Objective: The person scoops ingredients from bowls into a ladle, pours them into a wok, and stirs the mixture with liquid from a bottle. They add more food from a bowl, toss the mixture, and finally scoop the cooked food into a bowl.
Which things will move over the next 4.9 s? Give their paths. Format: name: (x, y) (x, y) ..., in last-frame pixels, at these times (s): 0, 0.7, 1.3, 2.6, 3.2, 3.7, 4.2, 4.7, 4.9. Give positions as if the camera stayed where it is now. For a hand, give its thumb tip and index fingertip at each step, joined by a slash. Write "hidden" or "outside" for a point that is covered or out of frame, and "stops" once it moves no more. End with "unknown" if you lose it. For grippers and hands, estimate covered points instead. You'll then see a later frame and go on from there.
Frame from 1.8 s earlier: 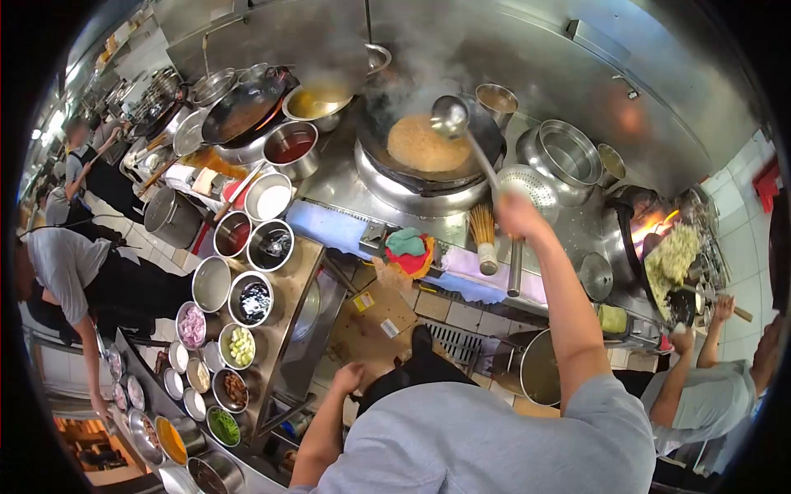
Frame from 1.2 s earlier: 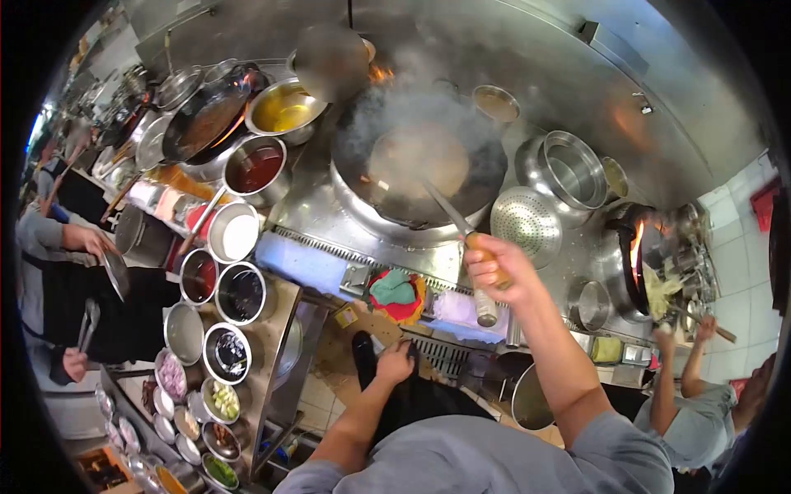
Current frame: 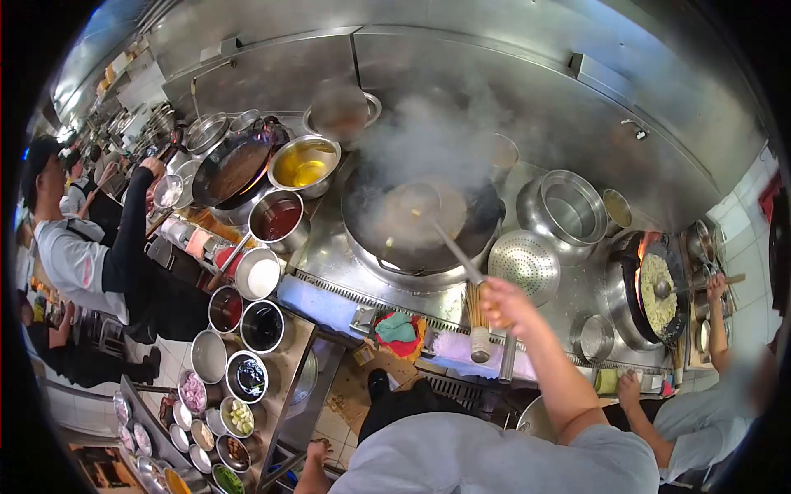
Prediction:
long steel ladle with wooden grip: (447, 242) (454, 258) (487, 250) (505, 258) (550, 438) (535, 463) (533, 475) (503, 362) (464, 301)
left hand: (332, 439)/(336, 440) (339, 411)/(339, 406) (341, 404)/(343, 400) (344, 418)/(345, 413) (353, 392)/(357, 390) (343, 388)/(348, 386) (336, 388)/(339, 386) (327, 403)/(330, 398) (318, 419)/(320, 414)
right hand: (483, 290)/(483, 280) (515, 316)/(502, 291) (511, 310)/(514, 291) (513, 334)/(506, 327) outside (498, 486)/(497, 487) outside (508, 450)/(493, 429) (487, 358)/(472, 349)

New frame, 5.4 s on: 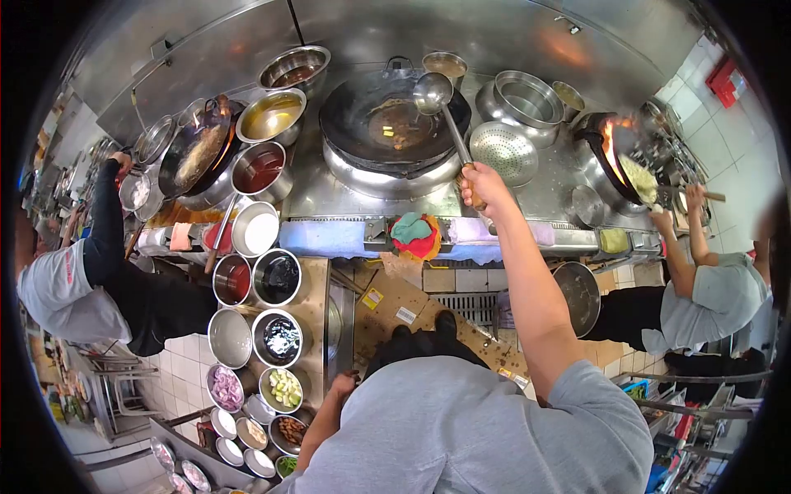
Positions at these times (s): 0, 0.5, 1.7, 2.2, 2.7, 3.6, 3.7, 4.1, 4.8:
long steel ladle with wooden grip: (451, 127) (488, 144) hidden hidden hidden hidden (522, 206) (522, 206) (461, 140)
small steel bowl for meat strips: hidden hidden hidden outside outside (531, 492) (489, 481) (321, 340) (397, 84)
left hand: (357, 375)/(358, 369) (359, 356)/(361, 352) (404, 394)/(400, 392) (483, 457)/(486, 456) (481, 457)/(481, 454) (526, 482)/(524, 478) (496, 476)/(494, 474) (330, 385)/(323, 379) (382, 95)/(379, 101)
right hand: (463, 168)/(464, 169) (519, 180)/(504, 177) (446, 285)/(446, 283) (435, 273)/(437, 272) (430, 271)/(432, 273) (403, 336)/(401, 334) (408, 336)/(407, 334) (529, 233)/(539, 235) (481, 187)/(480, 187)

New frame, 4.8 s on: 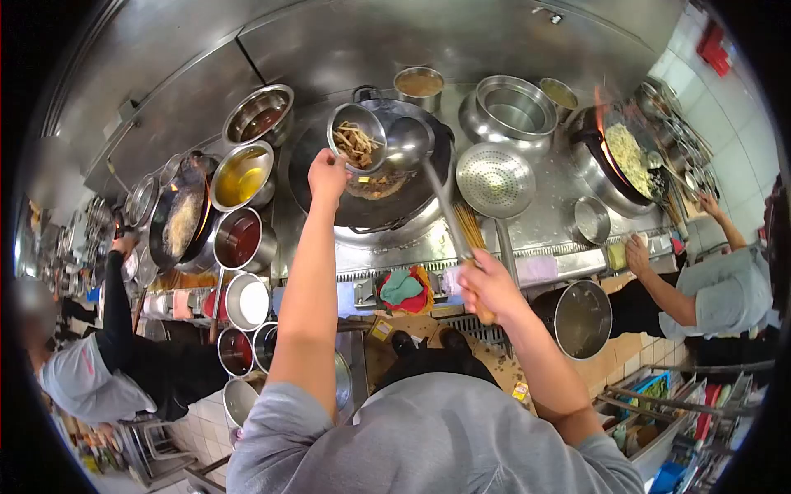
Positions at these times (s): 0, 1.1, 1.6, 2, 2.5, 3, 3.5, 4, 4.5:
long steel ladle with wooden grip: (439, 195) (429, 167) (421, 169) (394, 163) (401, 192) (398, 172) (407, 197) (418, 180) (396, 162)
small steel bowl for meat strips: (356, 137) (343, 118) (337, 153) (367, 437) outside hidden hidden hidden hidden
left hand: (343, 150)/(341, 158) (337, 145)/(332, 140) (317, 178)/(314, 176) (378, 444)/(376, 443) outside (385, 358)/(388, 358) (380, 395)/(381, 392) (371, 388)/(372, 390) (372, 391)/(373, 393)
right hand: (463, 263)/(463, 259) (474, 230)/(468, 207) (476, 223)/(467, 194) (418, 209)/(407, 192) (353, 287)/(340, 282) (447, 233)/(447, 206) (450, 247)/(445, 242) (447, 227)/(446, 227) (418, 210)/(422, 195)

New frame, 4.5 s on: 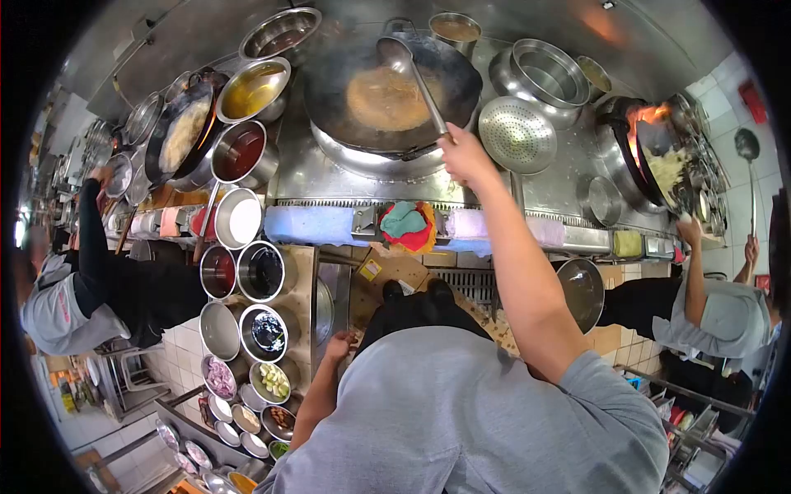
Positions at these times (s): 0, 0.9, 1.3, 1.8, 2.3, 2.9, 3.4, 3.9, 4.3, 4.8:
long steel ladle with wooden grip: (423, 91) (458, 117) (455, 131) (462, 146) (466, 116) (571, 76) (577, 38) (594, 114) (573, 112) (327, 210)
left hand: (354, 330)/(354, 332) (357, 320)/(360, 321) (353, 310)/(357, 310) (350, 303)/(352, 306) (355, 318)/(355, 317) (381, 310)/(380, 312) (389, 307)/(388, 308) (368, 292)/(369, 293) (364, 304)/(365, 304) (350, 333)/(351, 333)
right hand: (440, 139)/(445, 126) (513, 191)/(512, 161) (511, 205)/(511, 179) (540, 226)/(538, 195) (485, 209)/(484, 194) (580, 80)/(583, 83) (579, 64)/(579, 68) (600, 118)/(599, 121) (618, 156)/(591, 144) (418, 249)/(377, 243)

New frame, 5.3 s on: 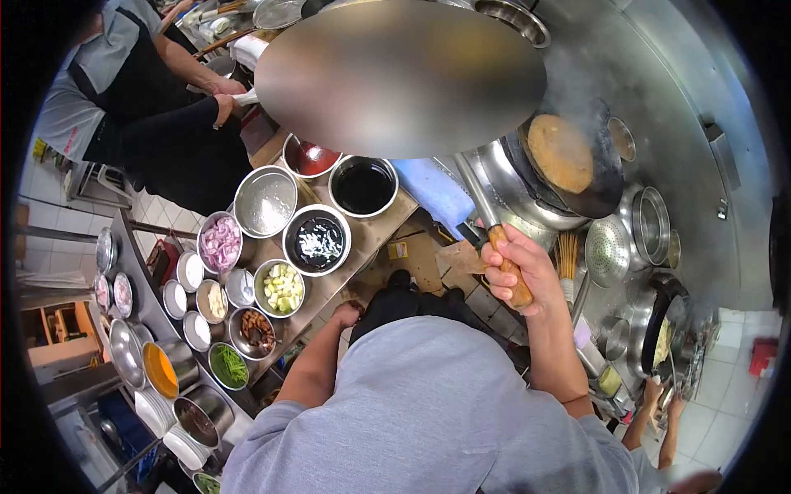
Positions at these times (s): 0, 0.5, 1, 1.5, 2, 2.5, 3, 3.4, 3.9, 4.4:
long steel ladle with wooden grip: (483, 198) (477, 189) (467, 193) (642, 255) (621, 217) (574, 197) (424, 173) (410, 179) (425, 172) (462, 173)
left hand: (360, 306)/(362, 308) (362, 308)/(363, 312) (366, 309)/(366, 307) (386, 292)/(384, 292) (433, 277)/(432, 279) (400, 201)/(386, 200) (385, 150)/(354, 143) (384, 151)/(355, 143) (375, 152)/(352, 148) (424, 237)/(416, 245)
right hand: (503, 239)/(492, 227) (487, 226)/(480, 207) (479, 254)/(486, 220) (593, 342)/(610, 321) (605, 263)/(617, 253) (573, 297)/(570, 273) (451, 251)/(459, 222) (437, 261)/(445, 232) (451, 234)/(447, 223) (502, 222)/(495, 221)

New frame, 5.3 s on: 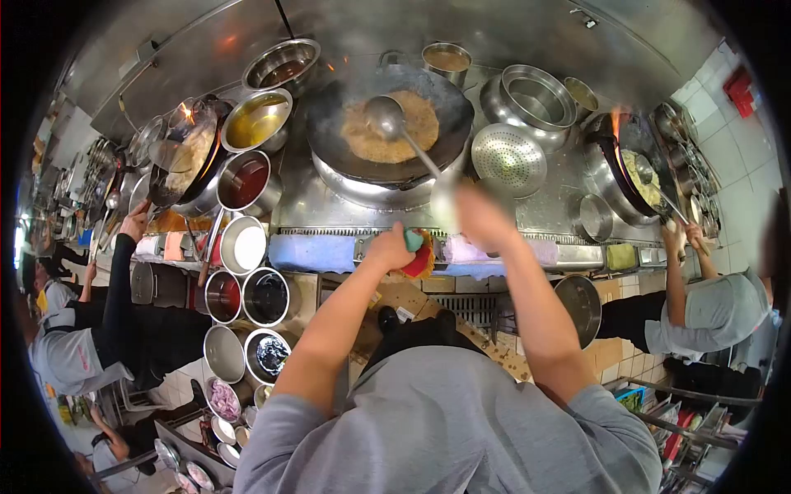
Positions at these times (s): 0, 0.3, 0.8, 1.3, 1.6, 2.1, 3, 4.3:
long steel ladle with wooden grip: (418, 151) (416, 144) (414, 154) (459, 210) (462, 210) (462, 207) (461, 201) (398, 143)
teal green cloth: (413, 240) (365, 310) (333, 293) (359, 273) (374, 261) (397, 243) hidden (383, 184)
left hand: (410, 255)/(398, 232) (370, 304)/(371, 296) (339, 283)/(347, 278) (370, 158)/(381, 171) (389, 175)/(391, 180) (394, 214)/(398, 219) (395, 197)/(398, 201) (387, 165)/(391, 170)
right hand: (454, 204)/(451, 188) (448, 203)/(448, 183) (456, 207)/(452, 189) (467, 227)/(462, 198) (513, 269)/(502, 225) (467, 206)/(459, 177) (481, 227)/(473, 194) (431, 193)/(434, 178)

